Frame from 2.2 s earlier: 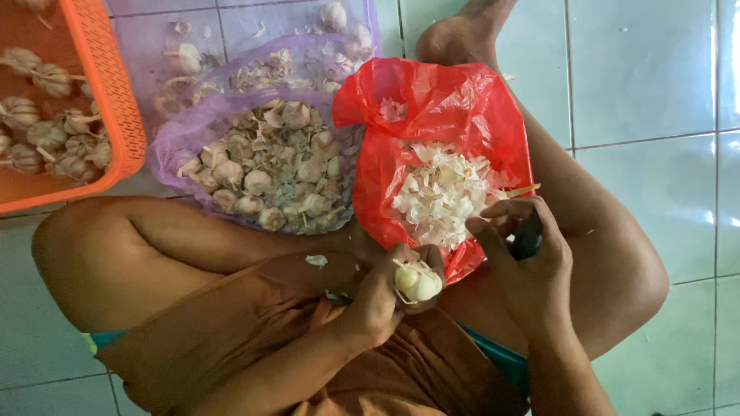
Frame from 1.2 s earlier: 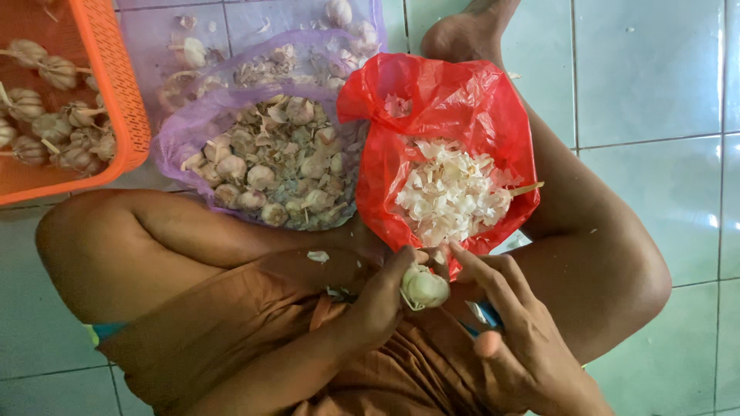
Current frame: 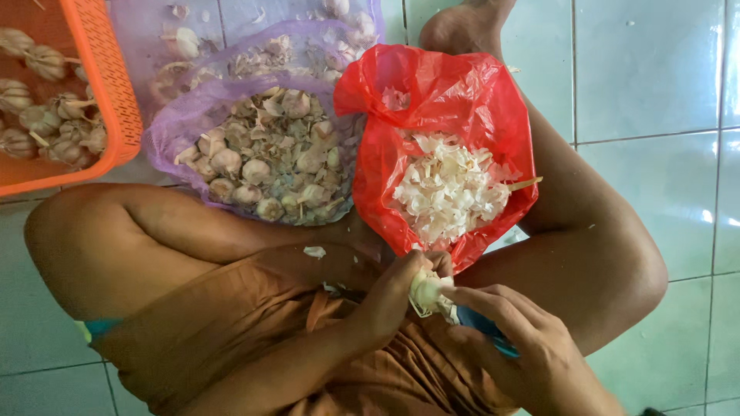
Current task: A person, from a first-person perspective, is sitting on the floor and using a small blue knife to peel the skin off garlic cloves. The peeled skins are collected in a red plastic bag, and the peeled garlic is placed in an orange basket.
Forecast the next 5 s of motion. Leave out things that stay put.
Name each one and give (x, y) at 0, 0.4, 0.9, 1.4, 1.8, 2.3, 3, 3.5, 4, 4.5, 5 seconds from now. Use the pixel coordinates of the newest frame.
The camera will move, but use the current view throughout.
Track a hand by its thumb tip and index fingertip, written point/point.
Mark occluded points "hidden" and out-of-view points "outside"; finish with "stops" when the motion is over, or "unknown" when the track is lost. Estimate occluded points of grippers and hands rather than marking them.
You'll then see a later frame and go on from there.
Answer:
garlic bulb: (429, 292) (433, 290) (429, 291) (435, 293) (430, 294) (433, 295) (435, 296) (428, 295) (412, 272) (424, 279) (417, 276)
small blue knife: (480, 324) (492, 286) (476, 318) (496, 292) (475, 324) (502, 279) (504, 278) (483, 277) (453, 300) (490, 226) (454, 290)
left hand: (430, 257)/(442, 285) (424, 254)/(448, 258) (430, 263)/(435, 282) (433, 254)/(454, 280) (429, 253)/(441, 293) (433, 259)/(440, 282) (428, 252)/(460, 273) (425, 252)/(426, 278) (416, 236)/(424, 259) (413, 246)/(406, 266) (418, 278)/(424, 261)
right hand: (451, 336)/(448, 293) (462, 287)/(455, 262) (449, 336)/(442, 290) (467, 297)/(460, 270) (455, 344)/(440, 302) (475, 284)/(465, 254) (466, 274)/(455, 256) (434, 279)/(449, 292) (409, 283)/(428, 268) (453, 218)/(445, 194) (407, 293)/(413, 269)

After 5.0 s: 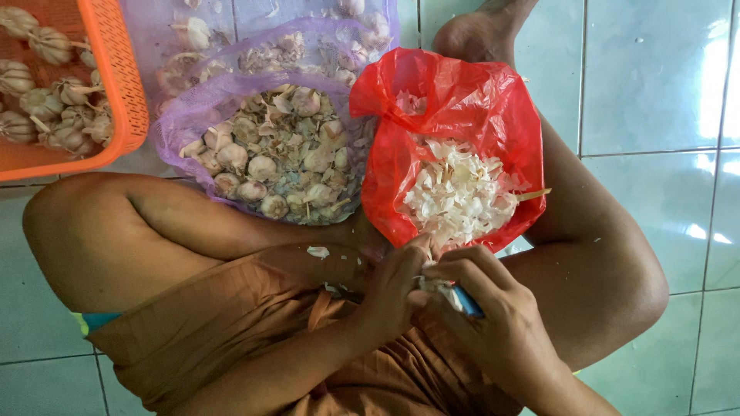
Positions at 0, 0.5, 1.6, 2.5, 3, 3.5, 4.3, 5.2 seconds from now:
garlic bulb: (427, 283) (432, 286) (219, 178) hidden hidden hidden hidden hidden
garlic bulb: hidden hidden hidden hidden hidden hidden (321, 251) (424, 253)
small blue knife: (466, 300) (508, 244) (515, 269) (303, 114) (291, 138) (233, 135) (356, 262) (526, 313)
left hand: (429, 286)/(432, 268) (422, 258)/(415, 279) (201, 161)/(223, 155) (30, 217)/(30, 188) (217, 223)/(231, 197) (221, 223)/(240, 191) (312, 238)/(302, 282) (410, 211)/(442, 233)
right hand: (418, 301)/(425, 277) (476, 230)/(471, 215) (477, 246)/(480, 223) (296, 114)/(295, 90) (286, 160)/(280, 129) (232, 154)/(222, 121) (320, 267)/(325, 240) (543, 332)/(495, 231)

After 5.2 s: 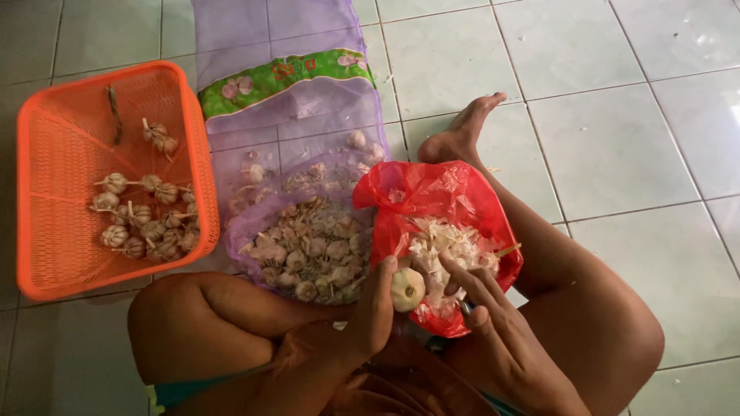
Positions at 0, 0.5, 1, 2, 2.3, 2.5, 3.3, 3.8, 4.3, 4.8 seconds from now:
garlic bulb: (406, 289) (414, 280) (420, 280) (407, 283) (411, 281) (415, 282) (412, 278) (417, 272) (399, 280) (420, 289)
small blue knife: (467, 310) (447, 315) (448, 317) (456, 302) (450, 319) (451, 317) (450, 318) (440, 311) (457, 304) (484, 285)
left hand: (389, 257)/(419, 274) (395, 256)/(425, 284) (396, 262)/(434, 274) (390, 260)/(423, 275) (384, 257)/(431, 281) (390, 258)/(433, 284) (390, 254)/(425, 281) (399, 252)/(430, 271) (375, 255)/(417, 276) (398, 265)/(426, 277)
right hand: (470, 313)/(443, 258) (433, 323)/(431, 288) (440, 309)/(436, 293) (463, 296)/(453, 268) (438, 322)/(434, 291) (439, 317)/(430, 289) (440, 316)/(431, 296) (451, 295)/(436, 286) (461, 284)/(445, 254) (455, 268)/(452, 275)

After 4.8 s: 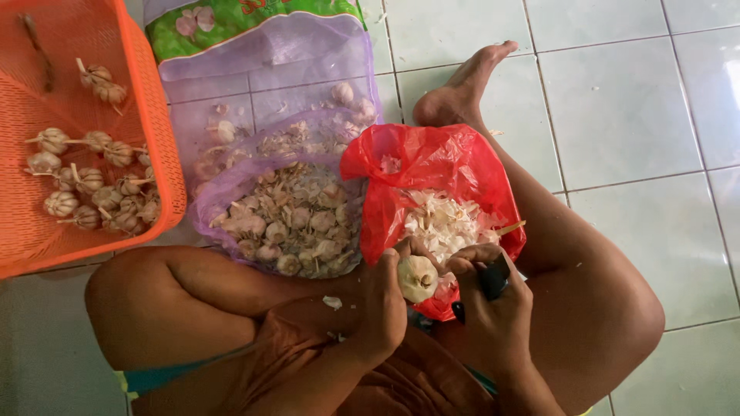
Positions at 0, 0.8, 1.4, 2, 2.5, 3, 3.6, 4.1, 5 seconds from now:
garlic bulb: (416, 278) (418, 305) (426, 309) (438, 317) (434, 318) (435, 317) (439, 321) (429, 306) (417, 303)
small blue knife: (491, 281) (467, 325) (479, 330) (484, 336) (484, 338) (486, 332) (488, 313) (478, 330) (465, 333)
left hand: (392, 252)/(423, 264) (419, 269)/(429, 298) (425, 273)/(435, 304) (427, 283)/(445, 310) (430, 285)/(432, 314) (444, 302)/(437, 311) (445, 304)/(427, 315) (441, 307)/(425, 305) (409, 277)/(427, 301)
right hand: (460, 261)/(455, 268) (445, 342)/(441, 295) (437, 337)/(436, 308) (479, 309)/(457, 295) (461, 356)/(452, 301) (453, 343)/(446, 304) (479, 271)/(473, 303) (429, 339)/(442, 291) (466, 343)/(448, 270)

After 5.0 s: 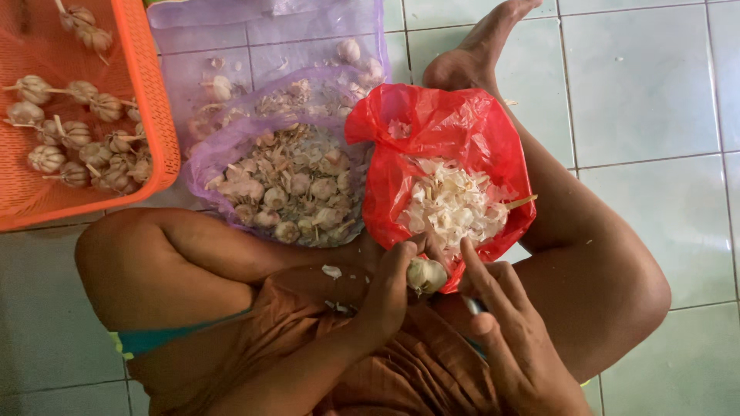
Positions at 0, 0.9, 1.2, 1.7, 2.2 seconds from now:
garlic bulb: (425, 275) (430, 275) (430, 277) (434, 282) (440, 284)
small blue knife: (476, 307) (489, 313) (492, 293) (499, 307) (495, 308)
right hand: (479, 318)/(460, 243) (462, 293)/(461, 275) (469, 288)/(467, 250) (446, 313)/(447, 282) (472, 314)/(471, 267)

